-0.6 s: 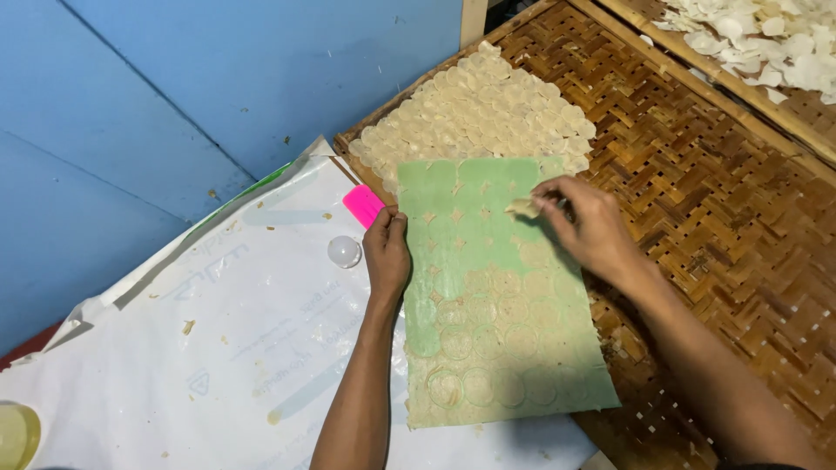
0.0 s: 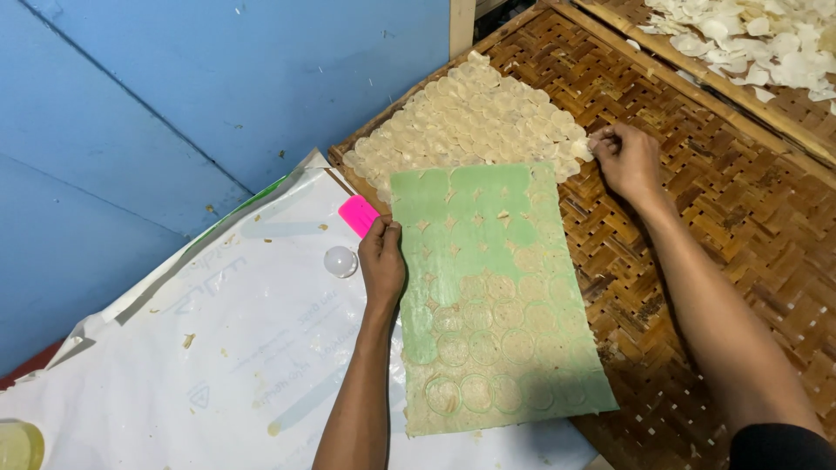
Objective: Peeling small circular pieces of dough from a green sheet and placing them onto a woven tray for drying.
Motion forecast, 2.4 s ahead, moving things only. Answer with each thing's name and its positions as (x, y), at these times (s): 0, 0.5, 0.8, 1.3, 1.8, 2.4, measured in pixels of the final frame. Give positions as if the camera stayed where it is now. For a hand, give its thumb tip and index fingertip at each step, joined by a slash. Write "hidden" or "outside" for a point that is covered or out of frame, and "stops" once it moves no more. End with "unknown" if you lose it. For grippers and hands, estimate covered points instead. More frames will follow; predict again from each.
small round dough piece: (529, 258) (529, 258) (529, 258) (524, 258) (536, 233) (507, 75)
right hand: (592, 145)/(594, 140) (570, 165)/(586, 139) (521, 240)/(516, 227) (527, 260)/(530, 247) (544, 234)/(542, 227) (508, 82)/(506, 77)

